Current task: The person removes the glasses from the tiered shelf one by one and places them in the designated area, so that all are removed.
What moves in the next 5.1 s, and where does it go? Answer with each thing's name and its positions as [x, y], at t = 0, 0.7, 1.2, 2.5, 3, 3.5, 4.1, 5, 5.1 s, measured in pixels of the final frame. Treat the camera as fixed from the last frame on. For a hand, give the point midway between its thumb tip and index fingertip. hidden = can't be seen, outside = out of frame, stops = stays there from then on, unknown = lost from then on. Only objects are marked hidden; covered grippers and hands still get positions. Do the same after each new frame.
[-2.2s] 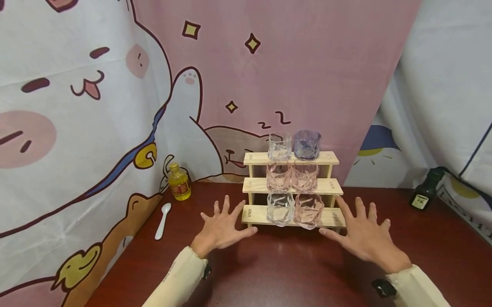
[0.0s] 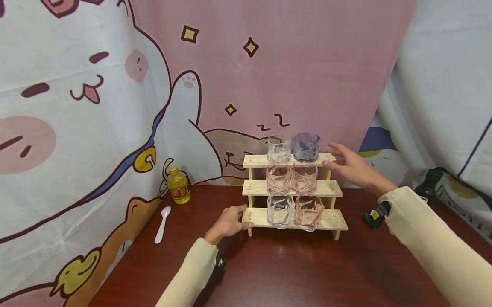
blue glass tumbler: [306, 148] [306, 148] [306, 147] [306, 147] [307, 148] [315, 146] [333, 145] [367, 177] [369, 181]
right hand: [330, 151] [318, 139] [318, 137] [313, 139] [315, 140] [322, 139] [342, 136] [377, 168] [379, 173]

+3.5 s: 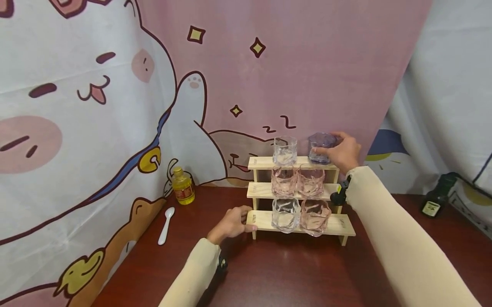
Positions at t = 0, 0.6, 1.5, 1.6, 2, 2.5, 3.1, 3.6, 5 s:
blue glass tumbler: [322, 148] [340, 148] [376, 181] [378, 186] [377, 201] [375, 212] [372, 217] [371, 223] [369, 225]
right hand: [329, 141] [350, 139] [387, 172] [388, 177] [387, 194] [383, 206] [378, 212] [377, 216] [376, 218]

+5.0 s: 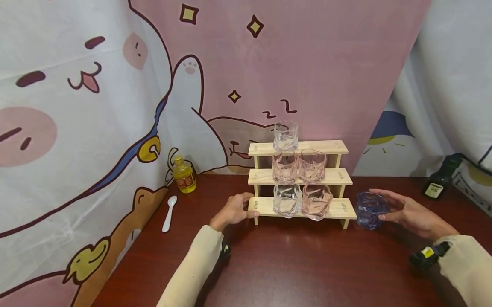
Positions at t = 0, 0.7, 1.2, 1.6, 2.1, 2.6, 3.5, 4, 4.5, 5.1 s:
right hand: [379, 204] [381, 203] [382, 196] [376, 185] [359, 164] [342, 151] [314, 137] [304, 133] [299, 131] [292, 131]

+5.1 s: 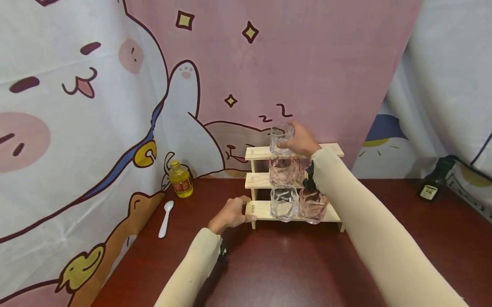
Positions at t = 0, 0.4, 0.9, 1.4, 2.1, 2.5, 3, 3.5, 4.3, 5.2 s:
clear glass tumbler: [281, 141] [281, 141] [282, 142] [282, 140] [294, 128] [309, 131] [328, 142] [339, 150] [352, 165] [371, 177]
right hand: [288, 134] [287, 134] [288, 134] [288, 131] [299, 121] [313, 122] [332, 131] [344, 140] [358, 157] [377, 168]

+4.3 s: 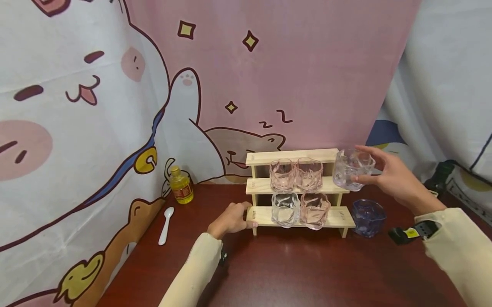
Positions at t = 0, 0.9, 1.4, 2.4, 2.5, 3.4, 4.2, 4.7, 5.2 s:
clear glass tumbler: [352, 170] [371, 181] [381, 186] [401, 194] [403, 195] [405, 209] [403, 217] [403, 221] [402, 223]
right hand: [358, 161] [377, 172] [388, 176] [411, 186] [413, 186] [417, 202] [414, 211] [413, 215] [412, 216]

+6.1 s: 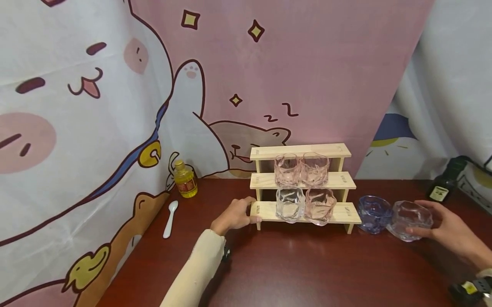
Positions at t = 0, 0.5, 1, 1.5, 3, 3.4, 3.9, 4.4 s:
right hand: [419, 214] [418, 212] [407, 188] [382, 180] [322, 163] stops

